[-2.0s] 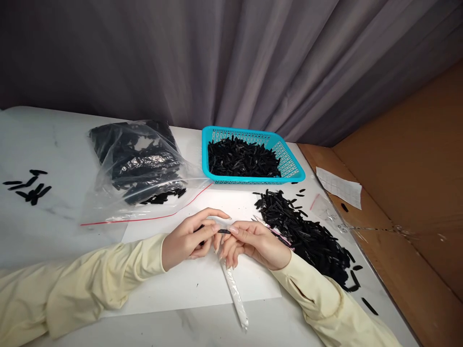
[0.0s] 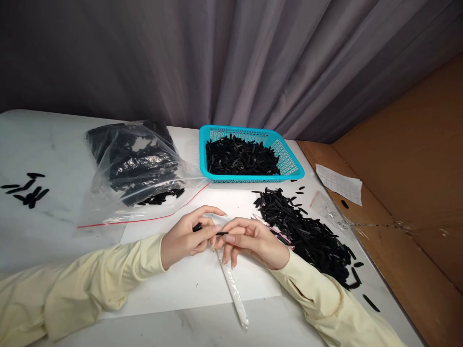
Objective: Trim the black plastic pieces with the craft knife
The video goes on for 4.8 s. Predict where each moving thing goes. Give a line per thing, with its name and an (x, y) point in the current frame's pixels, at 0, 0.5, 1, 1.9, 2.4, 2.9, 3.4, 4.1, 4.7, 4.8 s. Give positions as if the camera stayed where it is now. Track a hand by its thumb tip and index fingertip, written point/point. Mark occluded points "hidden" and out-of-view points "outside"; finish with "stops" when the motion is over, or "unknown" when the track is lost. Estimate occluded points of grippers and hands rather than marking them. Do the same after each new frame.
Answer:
small black plastic piece: hidden hidden hidden (226, 240) (227, 237) (227, 237) (228, 237) (226, 238) (245, 164) hidden
left hand: (225, 224)/(225, 217) (222, 224)/(224, 215) (211, 205)/(213, 219) (224, 231)/(223, 235) (221, 231)/(221, 239) (223, 233)/(226, 234) (224, 235)/(228, 229) (224, 233)/(230, 230) (209, 203)/(226, 217) (207, 201)/(224, 211)
right hand: (227, 237)/(223, 235) (227, 235)/(224, 235) (231, 193)/(229, 186) (225, 246)/(223, 259) (234, 237)/(220, 251) (232, 236)/(222, 249) (232, 239)/(222, 249) (229, 241)/(227, 251) (249, 177)/(244, 176) (243, 168)/(239, 161)

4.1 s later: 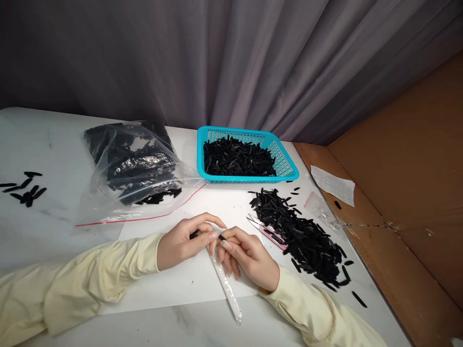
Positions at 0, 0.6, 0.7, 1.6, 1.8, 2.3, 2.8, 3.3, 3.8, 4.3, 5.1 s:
handful of black plastic pieces: (194, 234) (191, 227) (191, 228) (192, 236) (194, 247) (199, 245) (198, 236) (195, 229) (191, 218) (184, 201) hidden
small black plastic piece: (221, 237) (240, 167) hidden hidden hidden hidden hidden hidden hidden hidden hidden
small black plastic piece: hidden hidden hidden (227, 226) (230, 243) (228, 253) (232, 240) (239, 177) (241, 183) (246, 191) (233, 198)
left hand: (220, 233)/(226, 230) (206, 203)/(222, 217) (204, 201)/(220, 212) (214, 212)/(224, 226) (224, 230)/(221, 240) (229, 247)/(229, 242) (233, 236)/(235, 233) (238, 165)/(235, 188) (233, 173)/(229, 204) (232, 186)/(237, 201) (223, 180)/(197, 234)
right hand: (224, 241)/(222, 250) (244, 178)/(240, 178) (239, 170)/(236, 163) (226, 226)/(217, 235) (232, 251)/(225, 250) (235, 262)/(227, 256) (235, 241)/(234, 247) (261, 158)/(242, 199) (257, 164)/(249, 208) (266, 174)/(254, 218) (229, 239)/(220, 229)

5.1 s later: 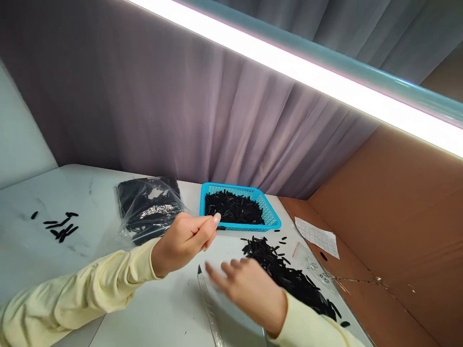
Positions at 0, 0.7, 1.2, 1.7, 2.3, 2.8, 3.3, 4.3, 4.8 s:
white-handled craft knife: (209, 310) (235, 255) (236, 247) (240, 271) (285, 288) (276, 294) stops
small black plastic piece: (221, 228) (220, 228) (221, 231) (223, 234) (224, 242) (222, 243) (220, 243) stops
left hand: (216, 219)/(201, 249) (217, 217)/(196, 248) (217, 212)/(197, 244) (221, 223)/(201, 257) (221, 232)/(205, 268) (220, 233)/(206, 267) (218, 233)/(205, 267) (215, 232)/(205, 266) (215, 230)/(205, 266)
right hand: (220, 276)/(213, 267) (219, 266)/(224, 271) (216, 270)/(226, 270) (222, 279)/(221, 287) (244, 263)/(242, 273) (240, 264)/(236, 279) (240, 261)/(239, 280) (236, 263)/(236, 276) (235, 261)/(233, 276)

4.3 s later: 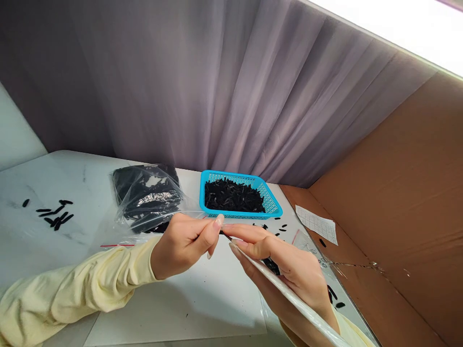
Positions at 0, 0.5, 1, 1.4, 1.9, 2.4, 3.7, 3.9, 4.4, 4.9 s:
white-handled craft knife: (288, 293) (286, 291) (247, 294) (257, 278) (200, 296) (207, 305) stops
small black plastic piece: hidden hidden hidden hidden hidden hidden (227, 220) (235, 220) (239, 221) (239, 221)
left hand: (218, 222)/(208, 257) (217, 220)/(207, 256) (218, 214)/(205, 253) (225, 202)/(216, 225) (235, 195)/(228, 199) (225, 210)/(231, 215) (227, 221)/(229, 217) (225, 217)/(225, 217) (242, 210)/(217, 230) (237, 212)/(214, 231)
right hand: (241, 255)/(241, 268) (240, 252)/(239, 268) (235, 258)/(219, 249) (244, 227)/(234, 225) (220, 263)/(213, 270) (219, 240)/(214, 238) (234, 222)/(226, 227) (241, 216)/(229, 213) (245, 216)/(242, 216) (244, 215)/(244, 214)

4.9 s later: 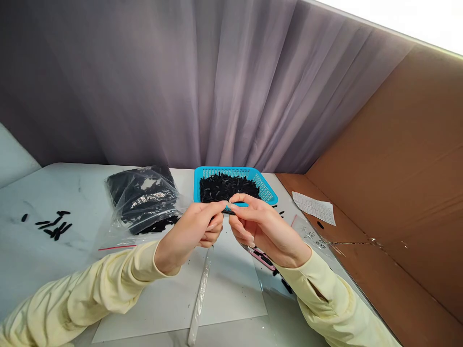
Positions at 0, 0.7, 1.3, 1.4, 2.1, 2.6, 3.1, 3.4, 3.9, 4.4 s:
small black plastic piece: (229, 211) (232, 210) (243, 187) hidden hidden hidden hidden hidden hidden hidden
left hand: (227, 204)/(206, 224) (228, 205)/(208, 228) (222, 207)/(234, 214) (220, 208)/(239, 216) (221, 205)/(234, 211) (226, 212)/(232, 218) (233, 209)/(234, 207) (232, 208)/(234, 207) (235, 207)/(234, 206) (236, 207)/(234, 205)
right hand: (233, 205)/(234, 204) (237, 198)/(239, 194) (240, 187)/(244, 179) (239, 189)/(239, 184) (226, 227)/(221, 227) (235, 212)/(233, 217) (238, 217)/(231, 217) (240, 221)/(228, 220) (237, 215)/(228, 227) (239, 211)/(228, 227)

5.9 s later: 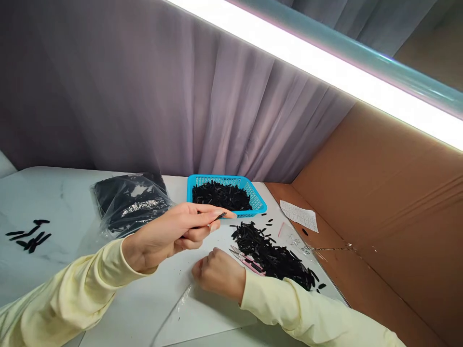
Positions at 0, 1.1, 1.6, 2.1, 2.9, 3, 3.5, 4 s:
white-handled craft knife: (176, 307) (240, 257) (286, 256) (294, 230) (323, 251) (323, 249) (320, 237) (321, 237)
handful of black plastic pieces: hidden hidden hidden hidden (199, 224) (198, 227) (196, 228) (196, 240)
small black plastic piece: (221, 216) (207, 206) (214, 223) (217, 232) (222, 230) (222, 231) (224, 230) (225, 236)
left hand: (224, 213)/(232, 218) (215, 208)/(219, 223) (213, 228)/(221, 234) (217, 236)/(223, 248) (227, 234)/(230, 250) (227, 235)/(229, 249) (229, 233)/(229, 252) (223, 239)/(229, 251)
right hand: (207, 269)/(201, 267) (219, 269)/(227, 272) (231, 262)/(230, 264) (228, 235)/(231, 240) (240, 240)/(239, 242) (243, 240)/(242, 239) (245, 232)/(251, 242) (243, 236)/(251, 249)

